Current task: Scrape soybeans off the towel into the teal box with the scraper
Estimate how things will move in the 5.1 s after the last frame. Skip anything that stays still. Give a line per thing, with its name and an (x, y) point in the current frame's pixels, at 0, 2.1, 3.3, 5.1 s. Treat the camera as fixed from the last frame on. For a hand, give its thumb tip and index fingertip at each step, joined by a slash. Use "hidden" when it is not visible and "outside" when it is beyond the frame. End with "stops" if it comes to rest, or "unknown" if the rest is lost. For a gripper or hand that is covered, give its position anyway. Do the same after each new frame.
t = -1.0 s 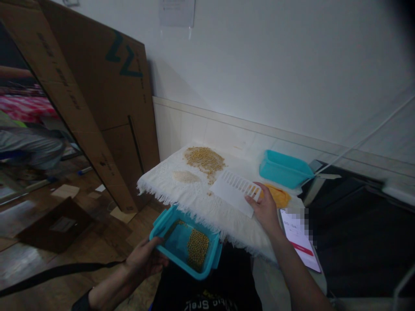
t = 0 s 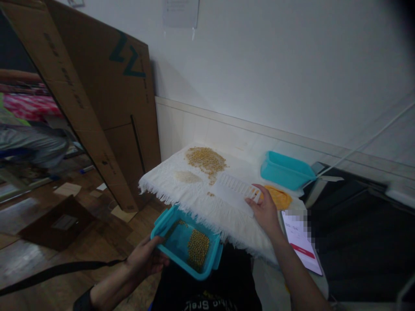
right hand: (245, 196)/(252, 187) (248, 194)/(256, 185) (242, 198)/(248, 185) (242, 196)/(242, 196)

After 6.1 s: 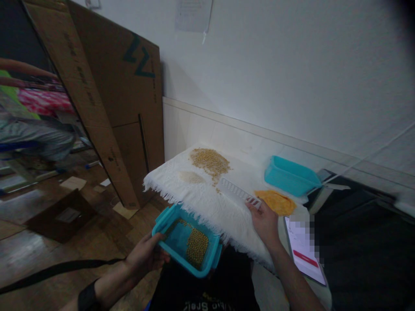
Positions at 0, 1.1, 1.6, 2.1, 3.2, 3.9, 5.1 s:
white slotted plastic scraper: (238, 194) (228, 204) (223, 229) (237, 192) (235, 196) (232, 205) (236, 191)
right hand: (248, 201)/(248, 203) (240, 210)/(237, 209) (231, 229)/(223, 227) (249, 198)/(248, 198) (245, 203)/(244, 203) (243, 210)/(240, 210) (246, 199)/(244, 199)

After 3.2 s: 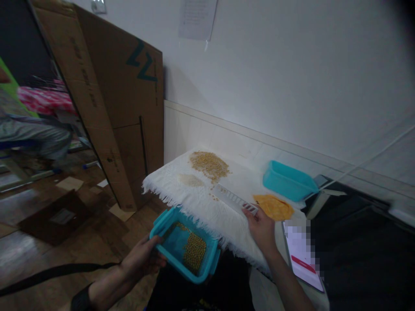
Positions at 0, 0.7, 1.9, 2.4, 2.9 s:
white slotted plastic scraper: (234, 200) (231, 209) (235, 195) (231, 191) (225, 194)
right hand: (244, 208)/(243, 208) (242, 214)/(239, 214) (245, 204)/(243, 203) (239, 197)/(237, 196) (235, 201)/(234, 199)

